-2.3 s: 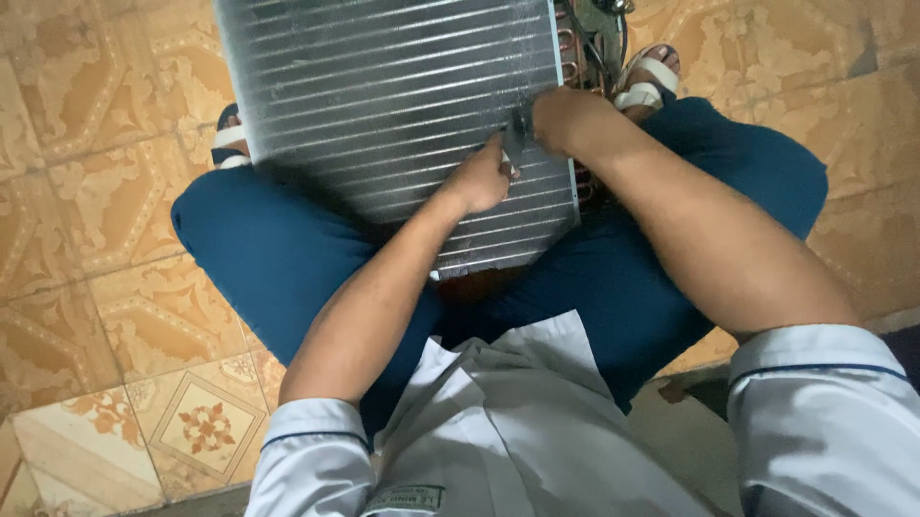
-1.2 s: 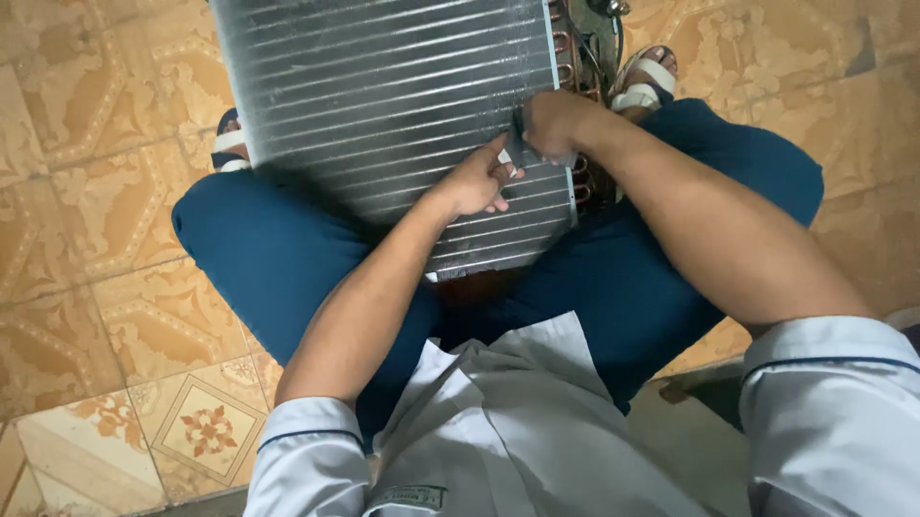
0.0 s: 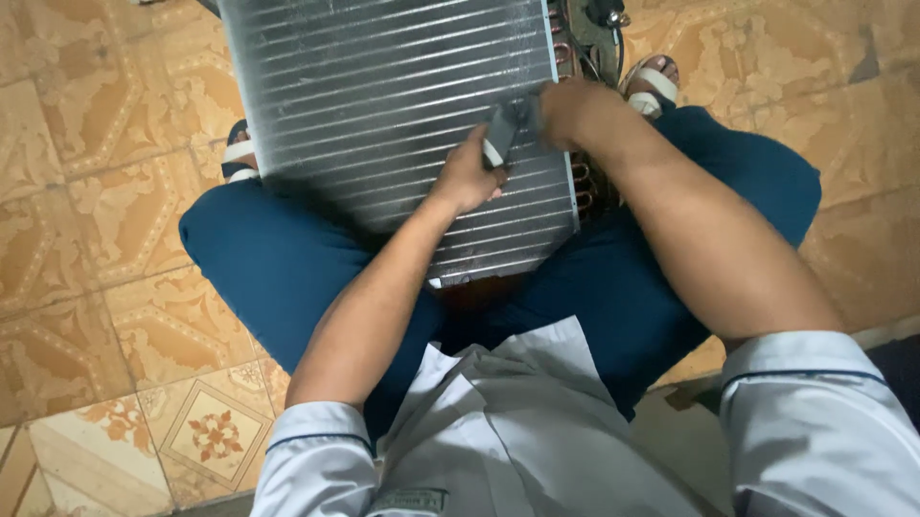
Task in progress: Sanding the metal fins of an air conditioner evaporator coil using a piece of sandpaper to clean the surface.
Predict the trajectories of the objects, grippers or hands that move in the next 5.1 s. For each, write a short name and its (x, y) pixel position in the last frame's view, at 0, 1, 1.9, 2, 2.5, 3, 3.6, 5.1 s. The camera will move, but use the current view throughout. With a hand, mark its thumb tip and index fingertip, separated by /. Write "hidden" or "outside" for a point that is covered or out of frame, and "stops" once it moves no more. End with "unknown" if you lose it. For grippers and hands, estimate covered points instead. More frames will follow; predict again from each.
narrow flat metal strip: (497, 139) (474, 125) (484, 120) (485, 121) (488, 123) (489, 124) (487, 120) (489, 132)
left hand: (500, 177)/(487, 128) (482, 159)/(451, 129) (464, 155)/(461, 128) (472, 157)/(463, 126) (476, 157)/(465, 127) (482, 161)/(465, 129) (478, 161)/(463, 127) (481, 165)/(467, 140)
right hand: (570, 134)/(563, 122) (566, 119)/(565, 110) (554, 122)/(556, 90) (563, 114)/(564, 90) (569, 111)/(564, 88) (563, 115)/(563, 92) (550, 117)/(552, 88) (560, 120)/(555, 97)

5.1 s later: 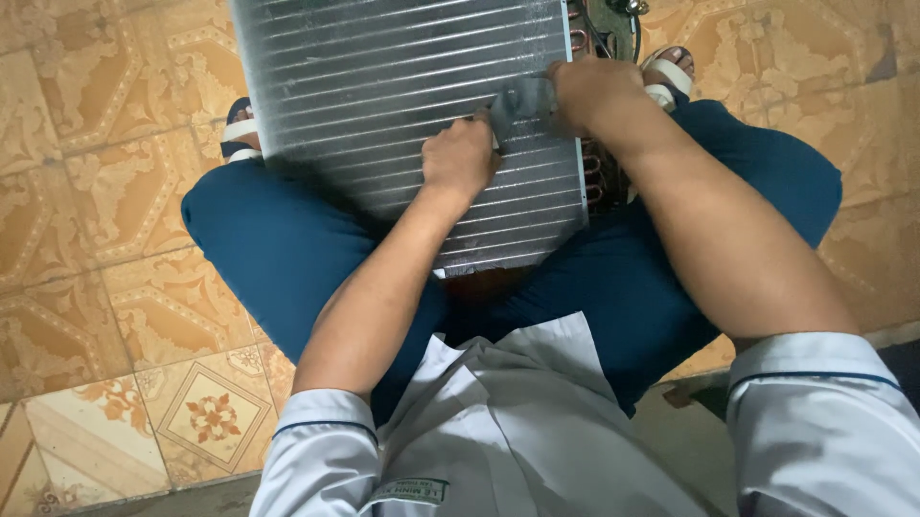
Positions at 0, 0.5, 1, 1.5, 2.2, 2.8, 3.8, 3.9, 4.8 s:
wide gray metal scraper strip: (539, 98) (537, 97) (534, 99) (527, 105) (534, 96) (539, 100) (542, 103) (541, 105) (532, 121)
left hand: (489, 156)/(476, 130) (490, 155)/(477, 122) (490, 156)/(484, 127) (497, 145)/(505, 120) (493, 135)/(500, 105) (474, 147)/(483, 121) (471, 162)/(479, 128) (467, 161)/(476, 131) (481, 170)/(472, 134)
right hand: (571, 111)/(567, 88) (569, 114)/(572, 97) (570, 114)/(572, 100) (542, 128)/(542, 113) (553, 108)/(539, 91) (569, 114)/(556, 101) (588, 122)/(565, 109) (584, 124)/(564, 108) (561, 147)/(570, 130)

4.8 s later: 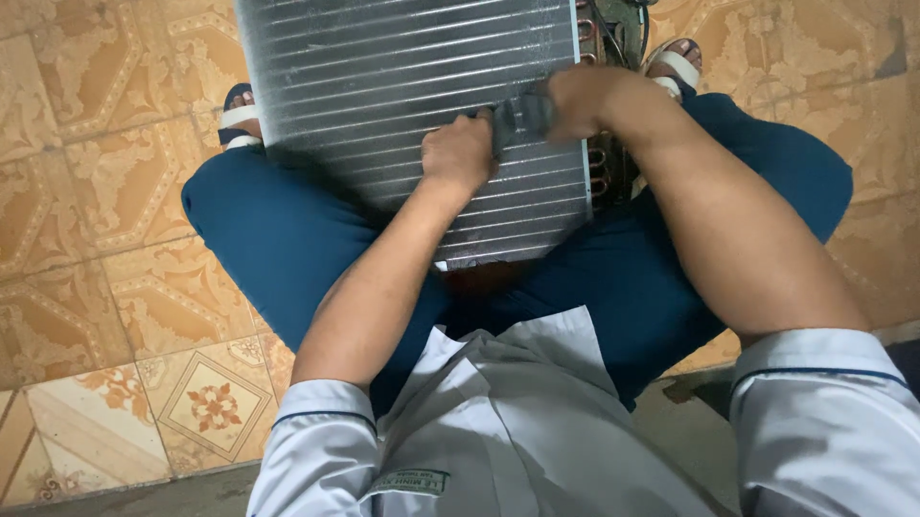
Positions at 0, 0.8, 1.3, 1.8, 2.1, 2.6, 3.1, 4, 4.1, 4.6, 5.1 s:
left hand: (484, 162)/(476, 126) (484, 161)/(477, 133) (481, 161)/(482, 133) (489, 161)/(484, 131) (495, 158)/(488, 133) (507, 160)/(510, 125) (498, 152)/(502, 113) (493, 159)/(509, 132) (495, 156)/(505, 123) (498, 156)/(503, 123) (497, 156)/(509, 131)
right hand: (565, 140)/(575, 123) (556, 145)/(565, 125) (559, 145)/(570, 128) (561, 143)/(569, 134) (562, 145)/(572, 130) (533, 132)/(547, 151) (544, 122)/(545, 124) (552, 132)/(557, 150) stops

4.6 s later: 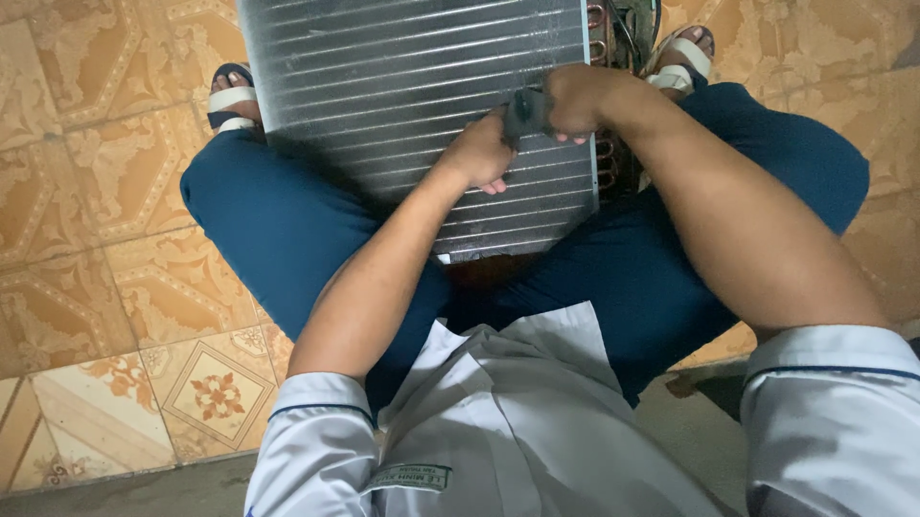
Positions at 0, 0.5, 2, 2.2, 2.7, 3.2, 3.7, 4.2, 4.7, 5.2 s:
narrow flat metal strip: (512, 124) (511, 120) (513, 133) (509, 125) (506, 120) (507, 128) (506, 130) (495, 127) (472, 146) (472, 146)
wide gray metal scraper strip: (536, 109) (538, 105) (540, 117) (544, 111) (542, 99) (543, 110) (538, 113) (543, 108) (543, 91) (533, 105)
left hand: (505, 147)/(511, 114) (504, 148)/(516, 122) (507, 151)/(512, 116) (499, 146)/(505, 108) (489, 151)/(504, 101) (495, 150)/(502, 112) (493, 154)/(503, 119) (486, 150)/(497, 121) (508, 300)/(527, 280) (465, 358)/(499, 332)
right hand: (564, 123)/(566, 141) (566, 120)/(569, 140) (547, 129)/(549, 110) (554, 118)/(551, 112) (572, 108)/(554, 96) (578, 119)/(569, 112) (562, 127)/(568, 128) (565, 116)/(546, 100) (540, 111)/(558, 82) (528, 125)/(545, 95)

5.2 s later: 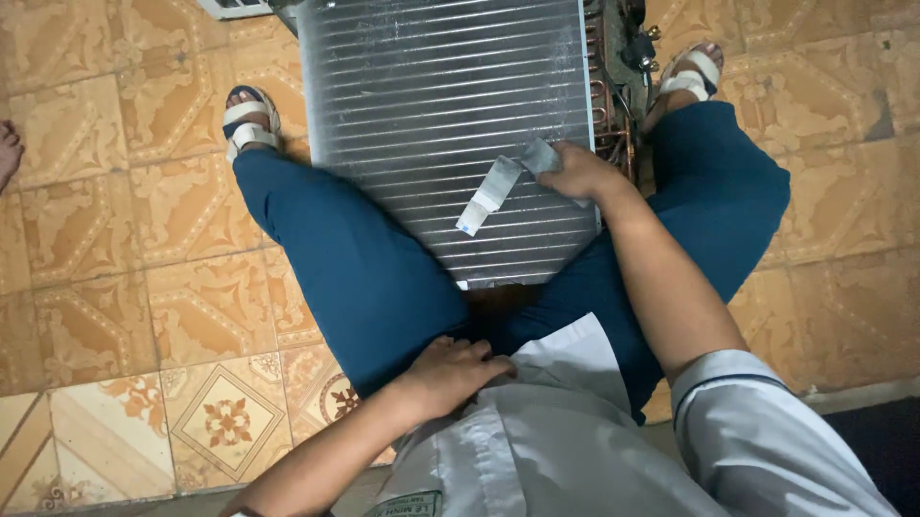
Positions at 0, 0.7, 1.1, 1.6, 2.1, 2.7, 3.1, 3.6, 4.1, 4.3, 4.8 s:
wide gray metal scraper strip: (543, 161) (550, 166) (545, 167) (546, 167) (546, 173) (545, 170) (545, 174) (544, 174) (563, 169) (570, 165) (576, 171)
left hand: (476, 388)/(508, 365) (499, 384)/(524, 372) (508, 391)/(525, 380) (514, 389)/(520, 381) (509, 397)/(518, 387) (512, 395)/(517, 381) (503, 393)/(514, 384) (525, 396)/(513, 364) (519, 404)/(519, 393) (497, 406)/(505, 395) (504, 398)/(502, 387)
right hand: (538, 179)/(554, 153) (546, 188)/(555, 158) (542, 189)/(548, 162) (543, 187)/(549, 161) (544, 195)/(551, 168) (544, 193)/(548, 169) (539, 192)/(549, 170) (537, 195)/(548, 171) (560, 191)/(570, 157) (558, 183)/(575, 154) (567, 187)/(581, 164)

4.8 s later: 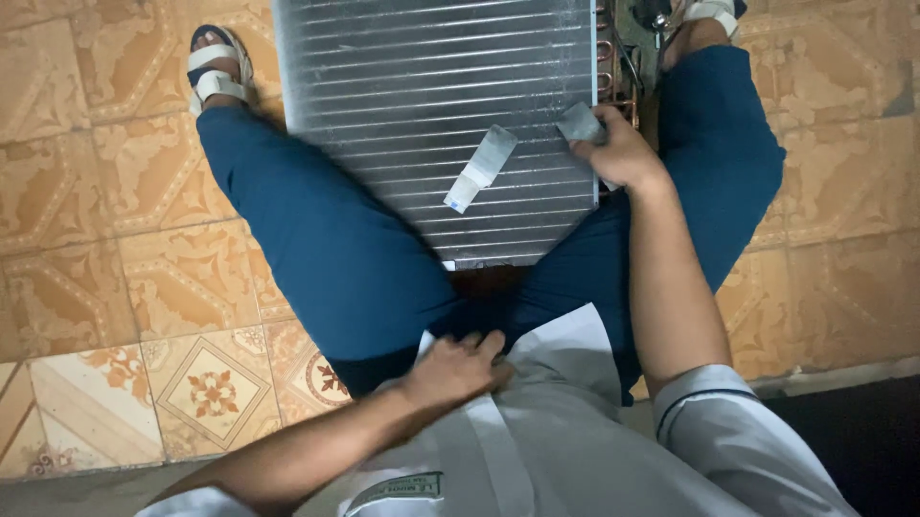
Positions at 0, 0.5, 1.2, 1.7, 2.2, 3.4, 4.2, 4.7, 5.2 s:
narrow flat metal strip: (480, 168) (480, 168) (489, 156) (495, 153) (494, 148) (530, 130) (533, 136) stops
wide gray metal scraper strip: (584, 129) (579, 125) (568, 128) (592, 102) (589, 47) (563, 101) stops
left hand: (504, 369)/(502, 357) (479, 337)/(481, 333) (486, 196)/(476, 170) (484, 174)/(465, 154) (480, 167)/(469, 152) (513, 149)/(523, 117) (518, 165)/(524, 125) (523, 168)/(525, 129) (524, 173)/(525, 132)
right hand: (574, 147)/(590, 121) (569, 144)/(585, 115) (566, 149)/(581, 126) (573, 135)/(611, 89) (590, 119)/(607, 13) (583, 124)/(592, 96) (582, 117)/(593, 101) (588, 115)/(590, 103) (586, 132)/(588, 103)

